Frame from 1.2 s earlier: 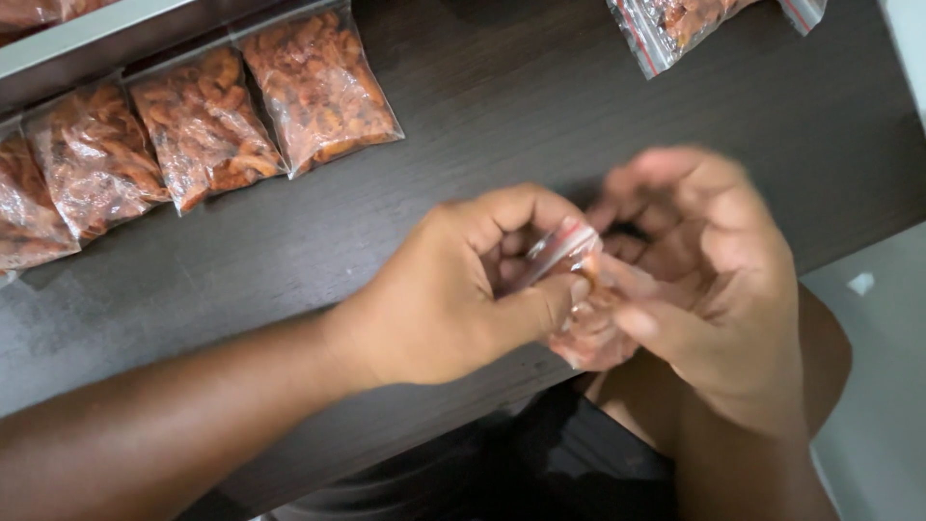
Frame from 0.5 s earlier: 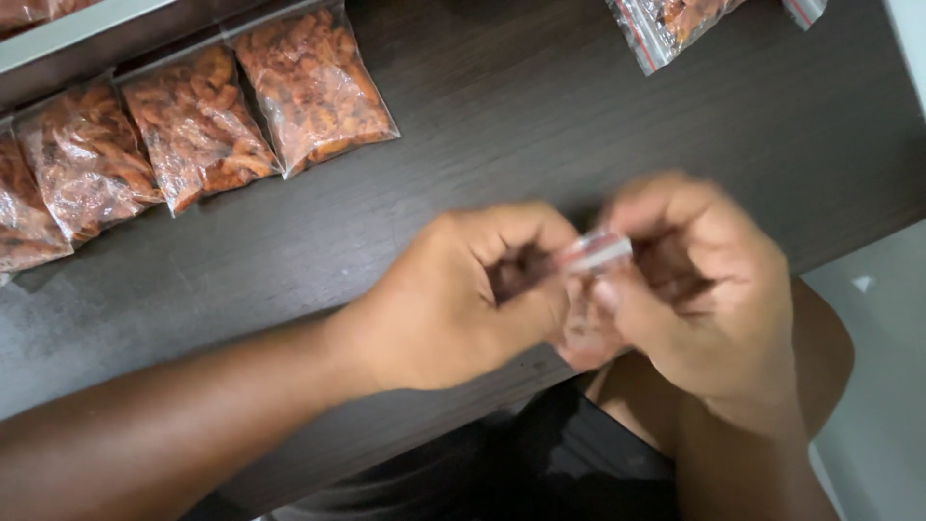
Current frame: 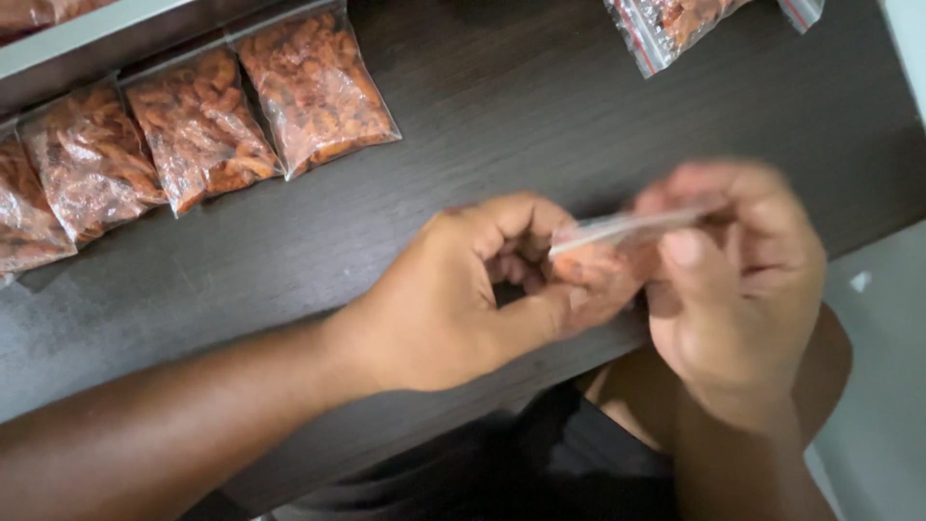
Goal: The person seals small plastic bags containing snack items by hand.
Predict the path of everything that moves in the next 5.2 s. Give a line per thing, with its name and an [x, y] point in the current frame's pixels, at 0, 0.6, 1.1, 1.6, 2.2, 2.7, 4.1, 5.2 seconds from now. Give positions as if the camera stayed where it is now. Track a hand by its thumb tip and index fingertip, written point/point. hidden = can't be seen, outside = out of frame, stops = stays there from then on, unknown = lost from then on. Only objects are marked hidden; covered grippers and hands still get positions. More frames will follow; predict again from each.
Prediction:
small zip bag of orange snacks: [622, 253] [616, 259] [628, 246] [613, 246] [610, 278] [613, 281] [598, 282] [577, 304]
left hand: [583, 310]/[588, 252] [569, 298]/[583, 190] [576, 304]/[572, 223] [582, 293]/[556, 156] [578, 289]/[577, 221] [592, 294]/[582, 219] [588, 318]/[585, 231] [571, 264]/[579, 235]
right hand: [662, 242]/[679, 174] [604, 254]/[651, 235] [638, 285]/[688, 170] [595, 274]/[633, 204] [601, 276]/[635, 189] [623, 255]/[654, 245] [616, 266]/[642, 226] [608, 281]/[641, 189]

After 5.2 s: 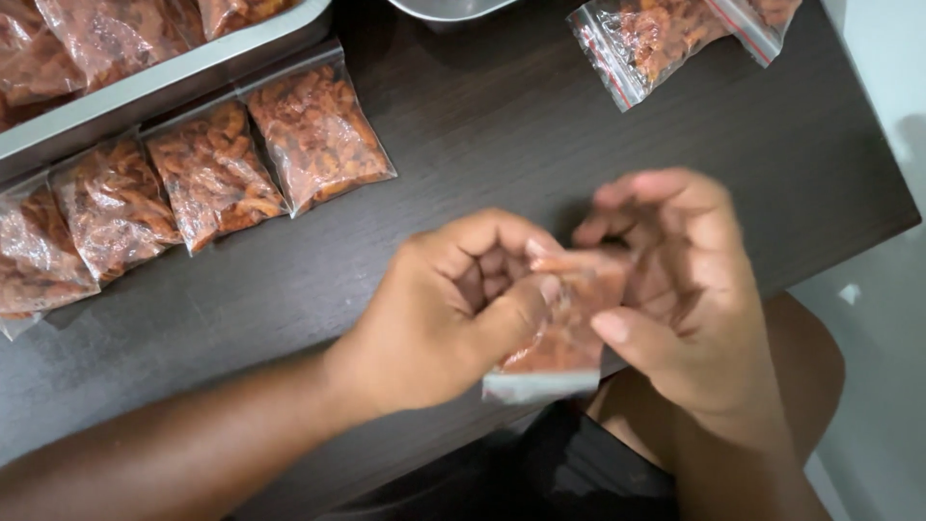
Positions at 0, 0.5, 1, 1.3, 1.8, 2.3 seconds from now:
small zip bag of orange snacks: [561, 326] [580, 306] [592, 307] [585, 299] [582, 308] [592, 311]
left hand: [554, 289]/[560, 262] [563, 323]/[564, 234] [549, 311]/[556, 277] [558, 320]/[556, 266] [555, 301]/[547, 283] [559, 342]/[567, 300]
right hand: [591, 303]/[617, 218] [603, 287]/[627, 273] [611, 306]/[633, 231] [593, 296]/[632, 258] [578, 316]/[600, 257] [615, 289]/[643, 255]

